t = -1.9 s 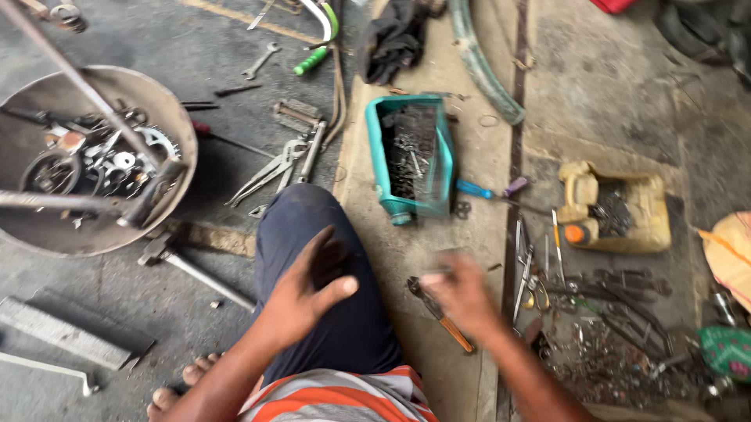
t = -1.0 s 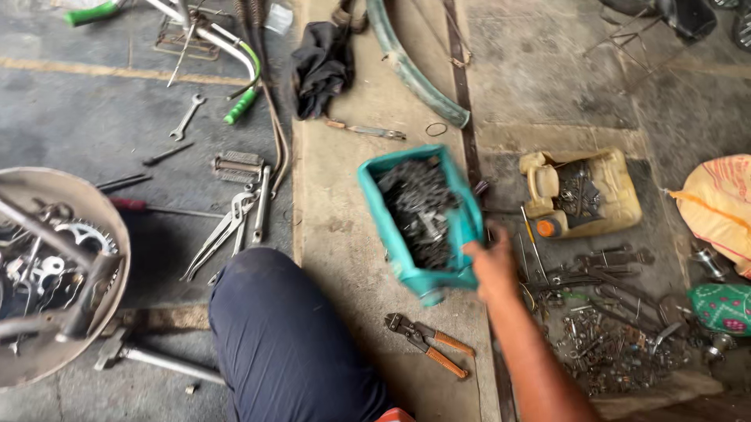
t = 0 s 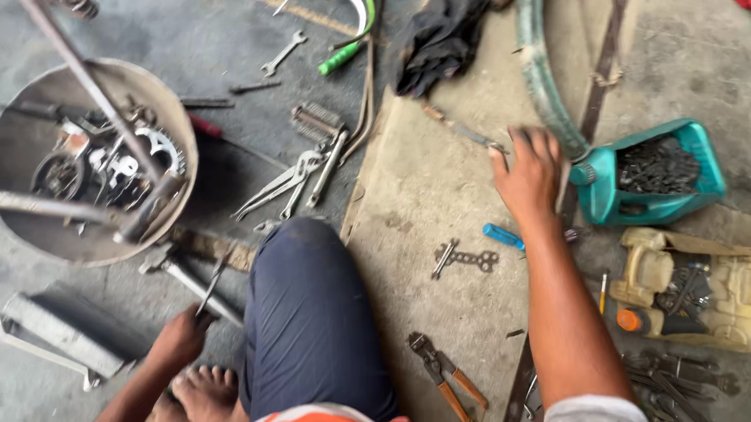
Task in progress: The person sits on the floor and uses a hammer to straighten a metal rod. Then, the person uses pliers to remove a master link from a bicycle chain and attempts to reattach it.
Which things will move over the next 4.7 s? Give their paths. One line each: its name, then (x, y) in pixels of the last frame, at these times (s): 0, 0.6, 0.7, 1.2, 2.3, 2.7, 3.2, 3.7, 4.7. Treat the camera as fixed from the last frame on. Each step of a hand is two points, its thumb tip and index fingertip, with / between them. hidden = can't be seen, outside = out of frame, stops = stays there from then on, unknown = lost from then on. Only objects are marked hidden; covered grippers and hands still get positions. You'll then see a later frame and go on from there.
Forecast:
large flat double-ended wrench: (212, 287) (211, 255) (211, 255) (211, 255) (142, 270) (113, 281) (150, 280) stops
steel hammer: (188, 281) (188, 281) (188, 281) (188, 281) (188, 281) (188, 281) (188, 281) (188, 281) (105, 242)
round metal basin of bicycle parts: (92, 162) (92, 162) (92, 162) (92, 162) (92, 162) (92, 162) (125, 139) (114, 98) (114, 98)
bicycle brake stirrup with thin rod: (469, 134) (438, 159) (439, 171) (442, 197) stops
left hand: (205, 316)/(200, 312) (315, 216)/(321, 203) (311, 188)/(317, 180) (107, 304)/(101, 308) (170, 293)/(157, 294) (167, 288)/(158, 300) (147, 194)/(151, 195) (160, 205)/(157, 206) (121, 230)/(108, 238)
right hand: (498, 158)/(516, 137) (452, 176)/(450, 176) (493, 212)/(499, 212) (491, 184)/(498, 190) (459, 199)/(474, 190) (464, 197)/(479, 198) (467, 192)/(474, 190) (474, 193)/(478, 192) (473, 188)/(468, 185)

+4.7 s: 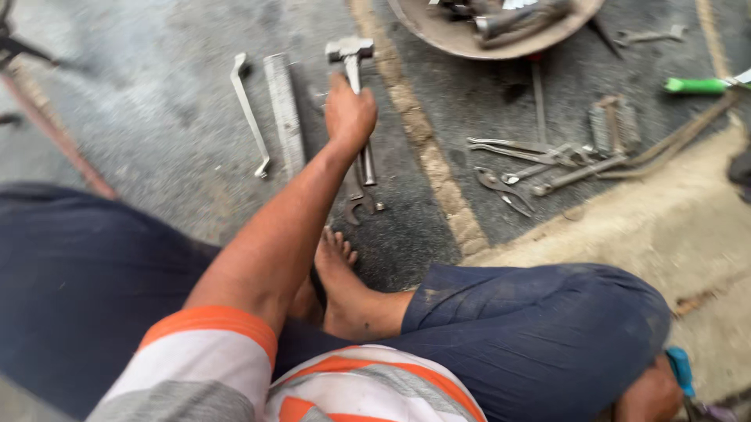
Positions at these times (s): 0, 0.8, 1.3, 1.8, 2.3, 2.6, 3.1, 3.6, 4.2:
steel hammer: (356, 94) (373, 116) (385, 123) (399, 131) stops
bicycle brake stirrup with thin rod: (645, 361) (645, 361) (645, 361) (645, 361) (645, 361) (613, 340) (613, 347) (640, 379) (618, 376)
left hand: (364, 90)/(344, 81) (410, 200)/(400, 185) outside (542, 326)/(536, 302) (580, 342)/(582, 315) (578, 313)/(578, 306) (601, 346)/(596, 344) (630, 345)/(589, 344) (573, 342)/(570, 345)
right hand: (643, 357)/(636, 346) outside (574, 412)/(538, 399) outside outside (546, 412)/(547, 409) (598, 412)/(603, 411) (604, 373)/(607, 372) (585, 367)/(585, 365)

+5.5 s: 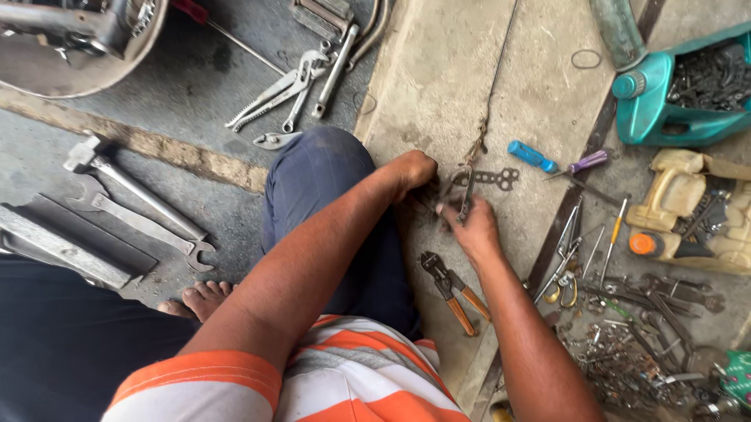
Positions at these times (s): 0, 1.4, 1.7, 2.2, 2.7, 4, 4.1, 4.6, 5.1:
bicycle brake stirrup with thin rod: (466, 190) (451, 185) (452, 188) (458, 186) (465, 184) (433, 193) (431, 195) (430, 191) (438, 195)
left hand: (430, 173)/(435, 182) (435, 184)/(443, 162) (439, 177)/(444, 157) (436, 172)/(441, 158) (432, 171)/(434, 157) (447, 173)/(420, 183) (446, 173)/(420, 183) (452, 172)/(421, 189) (453, 178)/(441, 172)
right hand: (438, 206)/(443, 200) (438, 229)/(441, 225) (452, 218)/(449, 210) (445, 220)/(449, 211) (443, 220)/(444, 223) (442, 188)/(448, 181) (439, 197)/(444, 190) (442, 199)/(448, 189) (440, 212)/(442, 201)

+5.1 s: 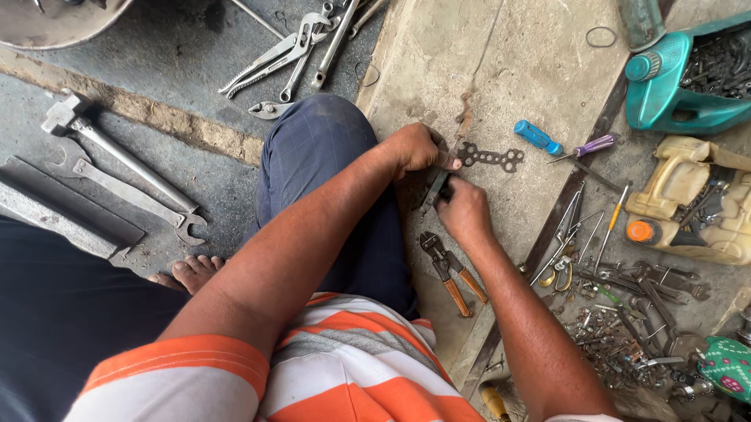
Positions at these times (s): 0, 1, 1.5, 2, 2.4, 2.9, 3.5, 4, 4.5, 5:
bicycle brake stirrup with thin rod: (439, 182) (448, 177) (448, 178) (448, 178) (447, 179) (448, 179) (447, 183) (446, 177) (454, 166) (454, 158)
left hand: (459, 165)/(446, 158) (466, 164)/(446, 138) (466, 164)/(445, 134) (465, 163)/(444, 132) (464, 167)/(446, 133) (463, 171)/(449, 135) (462, 170)/(450, 137) (464, 169)/(445, 132) (467, 160)/(430, 124) (467, 149)/(439, 120)
right hand: (442, 199)/(445, 188) (431, 193)/(430, 186) (429, 205)/(430, 199) (433, 201)/(441, 197) (435, 200)/(440, 192) (438, 200)/(439, 193) (439, 202)/(438, 197) (433, 204)/(436, 197) (446, 193)/(449, 193) (451, 179)/(453, 179)

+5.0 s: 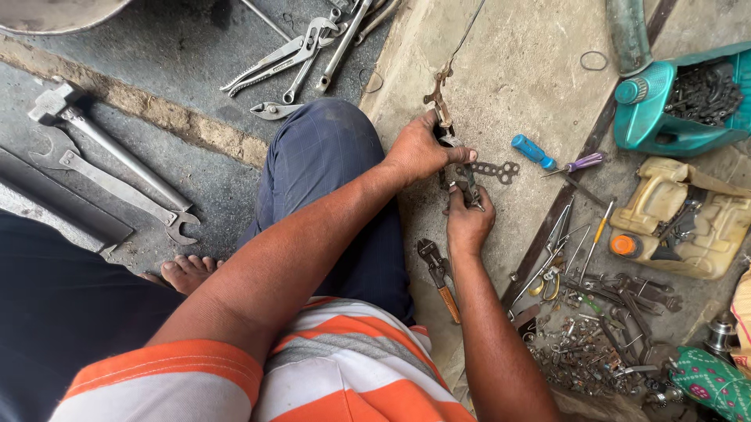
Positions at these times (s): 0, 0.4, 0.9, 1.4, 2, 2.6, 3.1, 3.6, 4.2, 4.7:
bicycle brake stirrup with thin rod: (459, 164) (459, 164) (461, 154) (434, 143) (439, 142) stops
left hand: (475, 156)/(447, 126) (474, 159)/(445, 130) (476, 158)/(444, 130) (457, 142)/(426, 135) (464, 149)/(436, 141) (467, 148)/(444, 143) (471, 147)/(446, 139) (459, 139)/(438, 131) (454, 142)/(434, 134) (457, 145)/(436, 136)
right hand: (454, 184)/(455, 185) (449, 189)/(453, 186) (446, 189)/(448, 188) (451, 167)/(452, 167) (439, 169)/(440, 169) (452, 159)/(455, 161) (453, 159)/(458, 157) (478, 187)/(488, 178) (485, 163)/(486, 160) (477, 161)/(480, 157)

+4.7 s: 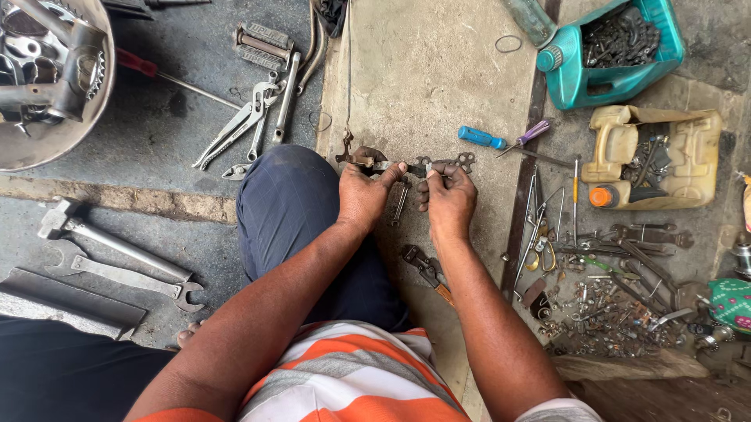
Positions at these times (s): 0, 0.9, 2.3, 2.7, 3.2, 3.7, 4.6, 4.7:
bicycle brake stirrup with thin rod: (392, 166) (389, 168) (388, 179) (386, 207) (386, 211) (384, 205) (381, 199) (381, 198)
left hand: (405, 167)/(385, 165) (403, 169)/(383, 167) (388, 163)/(379, 165) (392, 172)/(382, 163) (397, 176)/(384, 164) (387, 166)/(386, 162) (372, 158)/(365, 153) (371, 158)/(363, 152)
right hand: (433, 174)/(434, 170) (425, 172)/(425, 169) (456, 202)/(454, 199) (410, 225)/(410, 216) (398, 236)/(397, 227) (410, 248)/(409, 242) (402, 233)/(403, 232) (398, 231)/(399, 230)

